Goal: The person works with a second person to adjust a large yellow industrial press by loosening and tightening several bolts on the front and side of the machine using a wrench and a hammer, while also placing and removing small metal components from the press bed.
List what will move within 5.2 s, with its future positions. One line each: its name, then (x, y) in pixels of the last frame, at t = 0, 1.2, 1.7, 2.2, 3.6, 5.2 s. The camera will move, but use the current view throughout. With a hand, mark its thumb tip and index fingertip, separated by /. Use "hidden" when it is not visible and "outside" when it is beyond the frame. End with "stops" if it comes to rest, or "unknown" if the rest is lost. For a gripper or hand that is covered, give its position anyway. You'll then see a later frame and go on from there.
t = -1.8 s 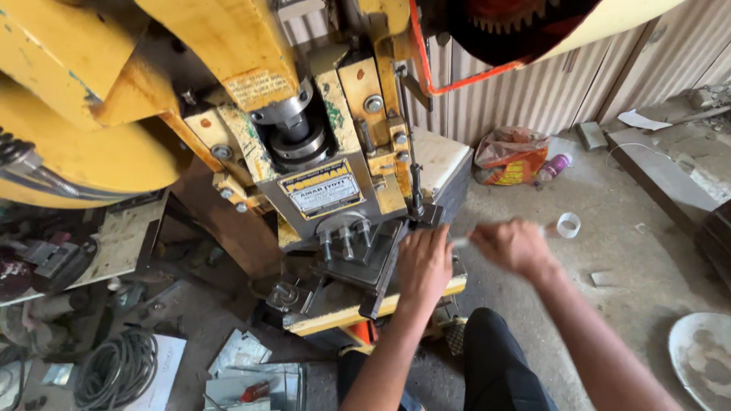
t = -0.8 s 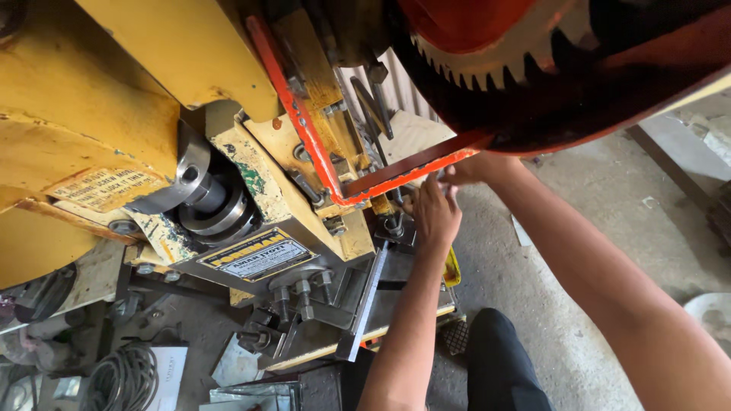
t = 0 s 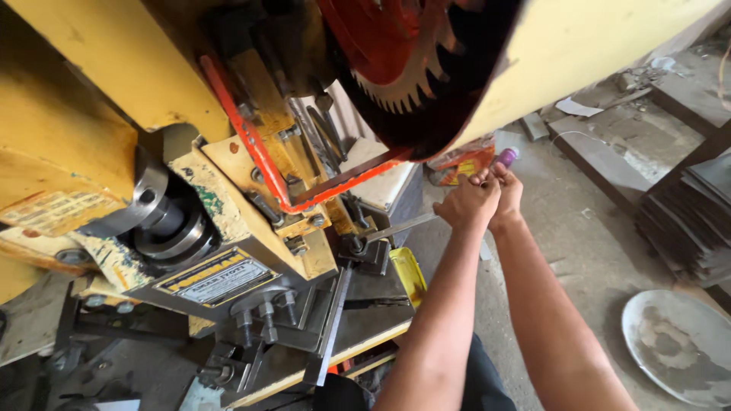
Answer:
long steel ring spanner: (420, 219) (425, 303) (443, 220) (414, 208) (399, 210) (476, 220)
left hand: (488, 179)/(470, 188) (391, 256)/(396, 252) (392, 226)/(404, 223) (385, 218)/(392, 214) (449, 155)/(434, 160) (444, 243)/(444, 226)
right hand: (498, 161)/(485, 172) (499, 326)/(483, 346) (527, 166)/(520, 200) (488, 118)/(483, 137) (445, 150)/(438, 157) (545, 196)/(540, 208)

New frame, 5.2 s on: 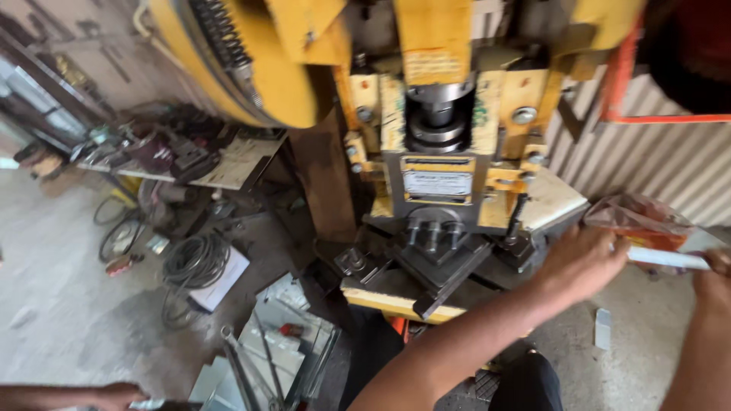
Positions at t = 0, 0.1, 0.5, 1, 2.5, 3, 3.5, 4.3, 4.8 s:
long steel ring spanner: (656, 257) (632, 293) (461, 254) (439, 254) (391, 292) (398, 294) (425, 246) (421, 249) (423, 261)
left hand: (606, 257)/(617, 241) (588, 304)/(603, 291) (388, 357)/(389, 348) (383, 357)/(383, 346) (433, 352)/(443, 335) (375, 250)/(387, 254) (385, 250)/(405, 262) (409, 281)/(412, 279) (424, 272)/(418, 253)
right hand: outside outside (556, 258)/(542, 263) (535, 259)/(514, 267) (452, 349)/(443, 351) (450, 338)/(442, 346) (515, 212)/(498, 237) (515, 230)/(496, 252) (518, 265)/(494, 282)

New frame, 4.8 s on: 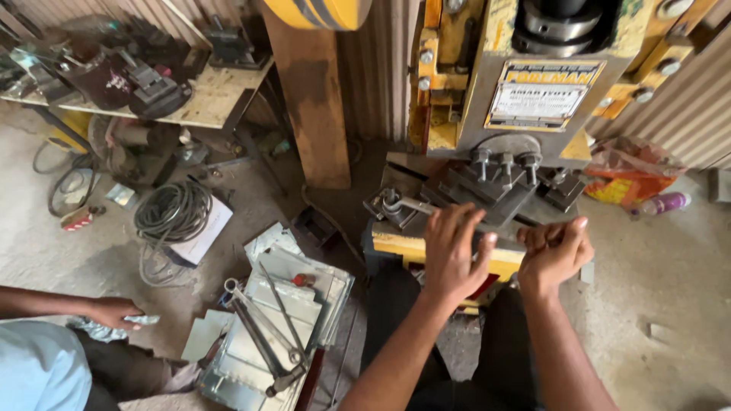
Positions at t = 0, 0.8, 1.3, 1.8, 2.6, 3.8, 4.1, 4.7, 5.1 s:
long steel ring spanner: (480, 226) (466, 245) (454, 231) (453, 228) (414, 289) (465, 229) (471, 234) (473, 245) (472, 243)
left hand: (491, 237)/(480, 217) (540, 263)/(537, 253) (535, 259)/(527, 256) (540, 256)/(532, 252) (499, 349)/(509, 321) (440, 212)/(445, 212) (441, 220)/(427, 225) (467, 233)/(457, 225) (557, 252)/(550, 245)
right hand: (587, 227)/(555, 246) (554, 252)/(542, 260) (550, 255)/(537, 261) (555, 257)/(545, 263) (515, 334)/(505, 329) (561, 225)/(557, 232) (565, 233)/(554, 240) (561, 256)/(552, 251) (570, 243)/(557, 252)

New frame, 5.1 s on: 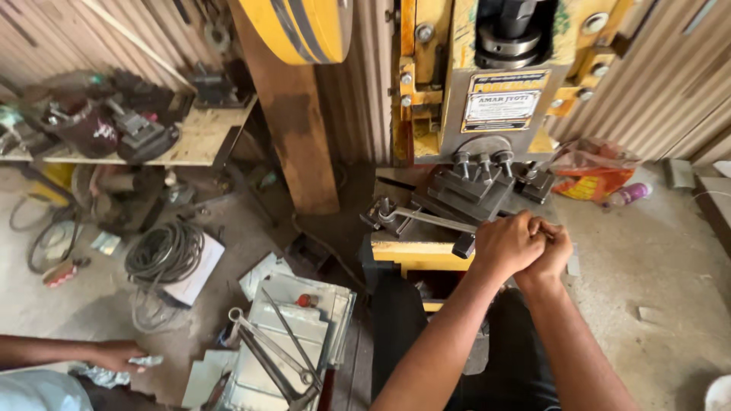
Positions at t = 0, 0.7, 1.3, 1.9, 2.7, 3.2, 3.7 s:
long steel ring spanner: (465, 227) (458, 230) (364, 316) (268, 348) (275, 330) (262, 338) hidden
left hand: (537, 233)/(530, 228) (468, 239)/(466, 238) (365, 307)/(365, 303) (269, 344)/(255, 329) (287, 336)/(264, 329) (373, 266)/(355, 250) (390, 212)/(380, 193)
right hand: (548, 225)/(538, 234) (548, 250)/(542, 240) (459, 330)/(441, 322) (468, 327)/(453, 329) (446, 321)/(433, 326) (458, 306)/(445, 312) (509, 301)/(501, 304)

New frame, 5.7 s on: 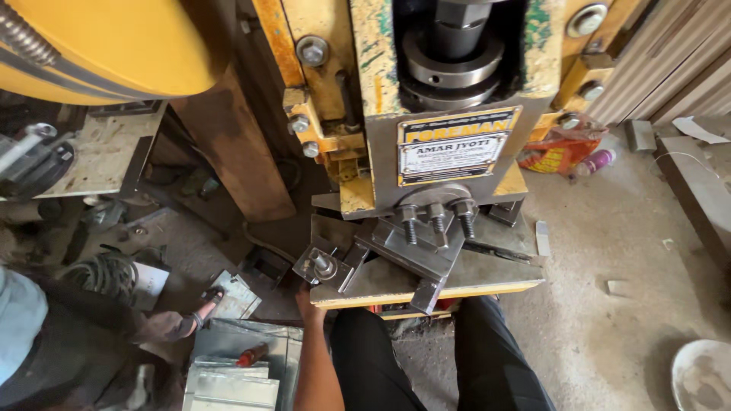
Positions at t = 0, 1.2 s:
left hand: (330, 280)/(315, 272) (304, 380)/(293, 368)

